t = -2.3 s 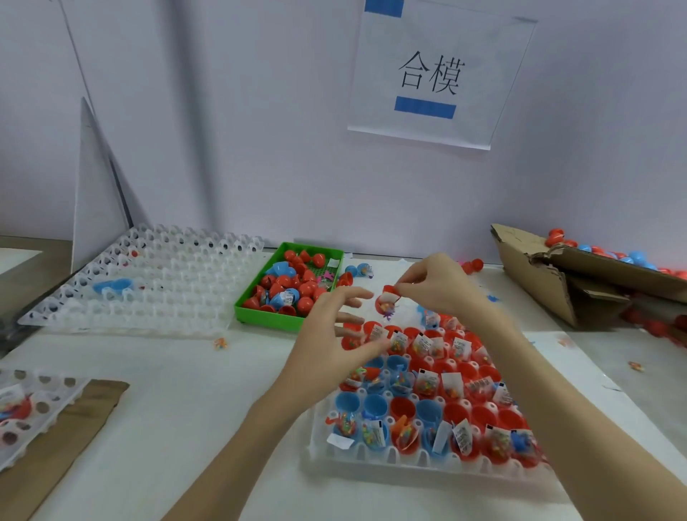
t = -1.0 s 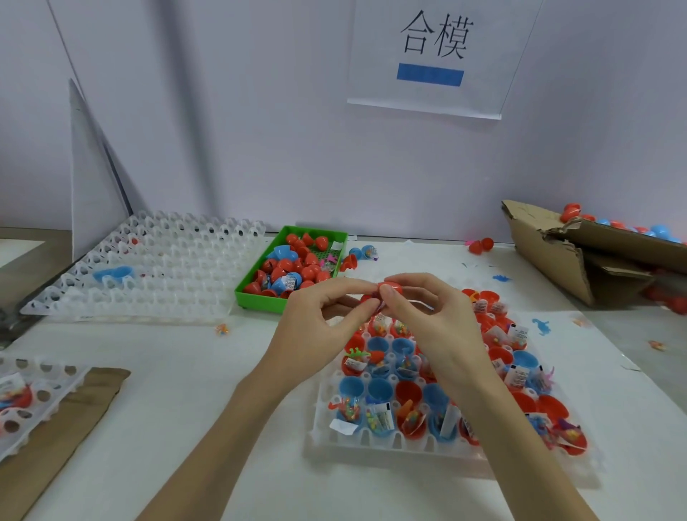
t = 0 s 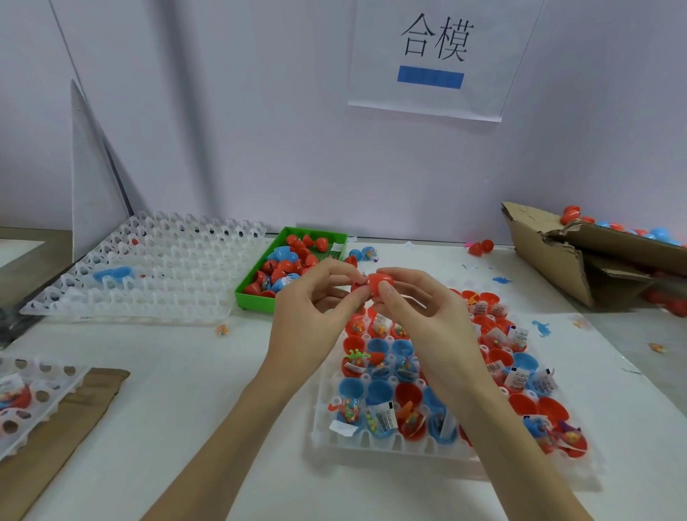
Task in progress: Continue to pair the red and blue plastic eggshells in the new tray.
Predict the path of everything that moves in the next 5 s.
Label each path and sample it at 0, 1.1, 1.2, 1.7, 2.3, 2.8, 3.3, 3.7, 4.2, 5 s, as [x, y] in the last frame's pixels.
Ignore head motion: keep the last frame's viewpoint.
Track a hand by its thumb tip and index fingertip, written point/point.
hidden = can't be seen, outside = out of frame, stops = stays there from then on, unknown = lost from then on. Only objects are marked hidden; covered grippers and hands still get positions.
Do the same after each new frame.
red plastic egg: [374, 285] [376, 281] [373, 277] [388, 294] [385, 294] [383, 301] [432, 263] hidden hidden hidden
blue plastic egg: [434, 294] [434, 294] [434, 294] [434, 294] [434, 294] [434, 294] [434, 294] [434, 294] [435, 288] [390, 288]
left hand: [367, 287]/[362, 276] [371, 292]/[366, 262] [368, 290]/[364, 259] [376, 309]/[382, 277] [377, 308]/[379, 278] [376, 316]/[383, 283] [386, 297]/[369, 251] [360, 284]/[360, 281] [368, 290]/[361, 297] [382, 301]/[376, 284]
right hand: [383, 281]/[381, 267] [384, 280]/[383, 261] [373, 287]/[375, 258] [372, 298]/[365, 288] [371, 294]/[363, 286] [367, 300]/[363, 278] [443, 243]/[402, 264] [463, 241]/[454, 235] [439, 273]/[436, 272] [401, 282]/[402, 272]

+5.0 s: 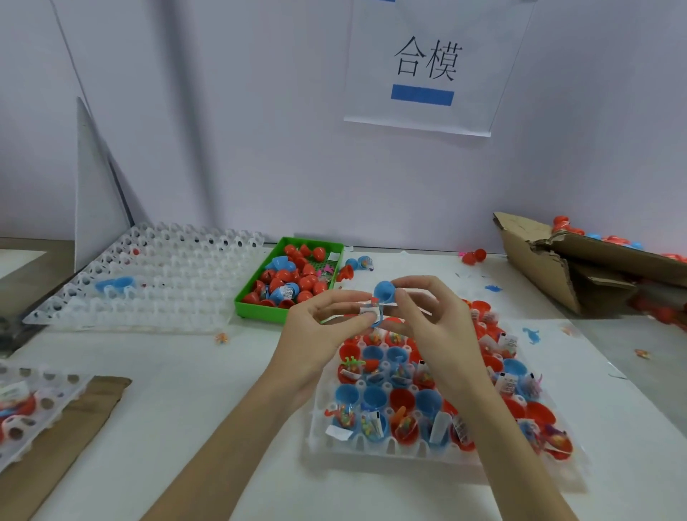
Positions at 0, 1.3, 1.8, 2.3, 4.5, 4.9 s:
blue plastic egg: [382, 298] [368, 302] [380, 293] [375, 292] [383, 300] [439, 236]
left hand: [376, 310]/[370, 294] [366, 304]/[359, 295] [377, 307]/[374, 278] [376, 299]/[370, 276] [373, 291]/[380, 293] [319, 259]/[335, 271]
right hand: [394, 292]/[395, 282] [370, 308]/[375, 286] [388, 296]/[396, 275] [385, 307]/[383, 279] unknown

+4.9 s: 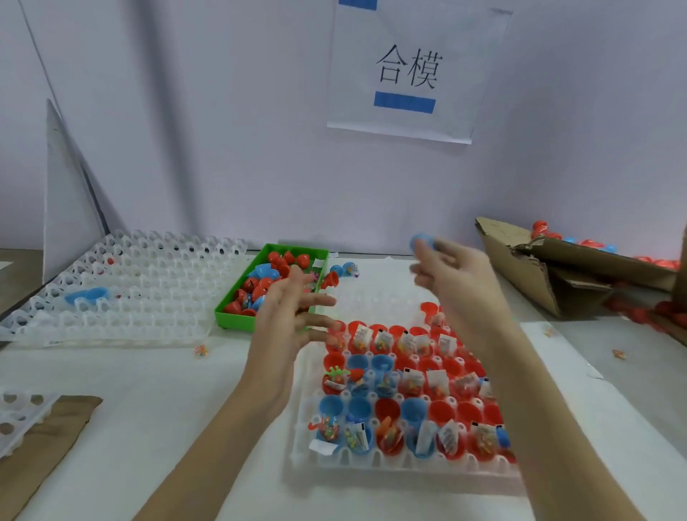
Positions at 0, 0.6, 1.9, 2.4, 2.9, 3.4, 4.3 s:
blue plastic egg: [422, 243] outside hidden [627, 255] [600, 223] [578, 239] [578, 239]
red plastic egg: [432, 314] [432, 314] [432, 314] [432, 314] [432, 314] [432, 313] [387, 312]
left hand: [302, 268]/[319, 279] [296, 270]/[324, 304] [304, 277]/[331, 309] [291, 272]/[316, 305] [289, 271]/[316, 305] [300, 278]/[321, 310] [376, 327]/[368, 303]
right hand: [418, 238]/[411, 238] [421, 295]/[405, 301] [684, 347]/[679, 341] [613, 262]/[632, 242] [490, 241]/[476, 224] [438, 297]/[433, 295] [400, 296]/[399, 306]

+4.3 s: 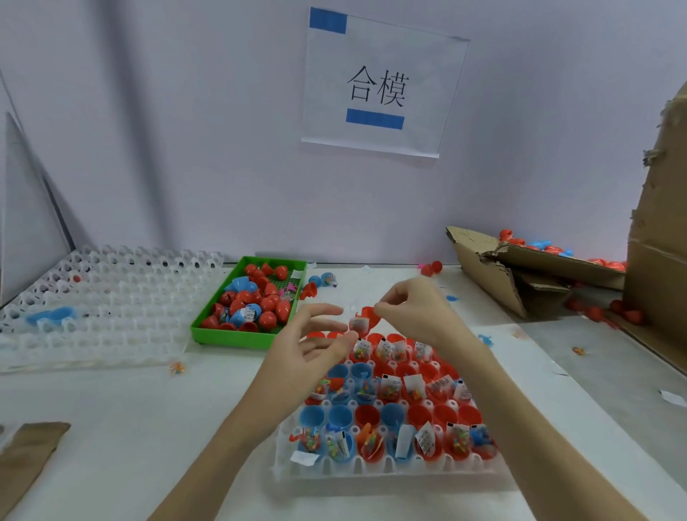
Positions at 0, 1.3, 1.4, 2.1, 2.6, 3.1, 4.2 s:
red plastic egg: [364, 321] [343, 313] [342, 312] [339, 306] [339, 309] [333, 310] [333, 310]
left hand: [353, 336]/[345, 313] [337, 323]/[334, 301] [336, 322]/[333, 297] [329, 312]/[324, 294] [334, 321]/[326, 297] [319, 306]/[326, 302] [330, 316]/[328, 303]
right hand: [377, 305]/[376, 315] [348, 311]/[341, 296] [347, 310]/[342, 291] [353, 304]/[345, 288] [345, 311]/[343, 288] [342, 314]/[335, 289] [323, 334]/[334, 286]

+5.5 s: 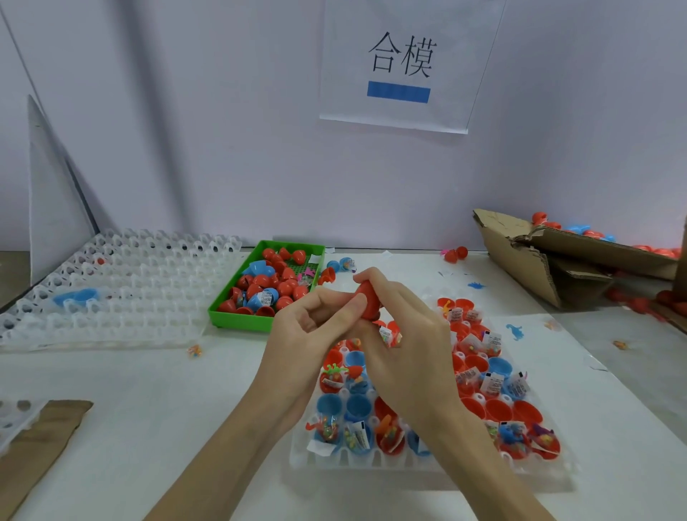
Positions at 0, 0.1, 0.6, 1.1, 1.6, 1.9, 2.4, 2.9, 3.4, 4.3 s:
red plastic egg: [445, 307] [445, 307] [445, 307] [445, 307] [445, 307] [445, 307] [445, 307] [445, 307] [449, 298] [353, 315]
left hand: [359, 300]/[365, 296] [360, 300]/[366, 295] [350, 288]/[371, 301] [353, 294]/[374, 305] [352, 293]/[376, 308] [331, 281]/[362, 304] [274, 266]/[308, 293] [284, 274]/[311, 302] [303, 280]/[322, 308] [356, 329]/[340, 315]
right hand: [354, 314]/[363, 273] [355, 314]/[364, 273] [346, 314]/[355, 271] [350, 316]/[359, 269] [349, 318]/[350, 280] [356, 306]/[361, 266] [443, 230]/[436, 238] [462, 280]/[446, 275] [447, 284]/[446, 282] [363, 298]/[358, 295]

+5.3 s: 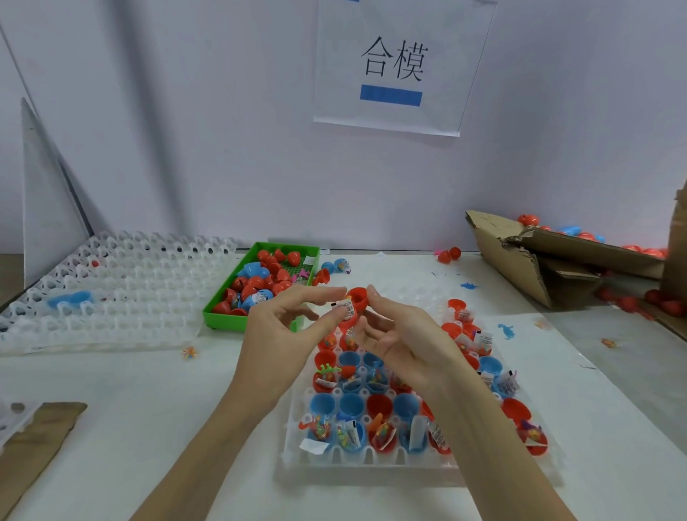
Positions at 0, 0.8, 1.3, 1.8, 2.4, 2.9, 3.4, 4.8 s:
red plastic egg: [353, 304] [335, 294] [332, 291] [344, 289] [336, 292] [338, 290] [339, 286] [302, 290]
left hand: [343, 308]/[343, 286] [332, 300]/[317, 276] [330, 301]/[326, 286] [334, 305]/[340, 286] [333, 297]/[327, 282] [329, 295]/[328, 277] [323, 293]/[323, 280] [285, 277]/[296, 283]
right hand: [358, 290]/[346, 300] [346, 287]/[338, 270] [337, 290]/[334, 271] [355, 286]/[343, 270] [346, 287]/[336, 269] [352, 287]/[339, 276] [352, 282]/[343, 265] [335, 311]/[329, 270]

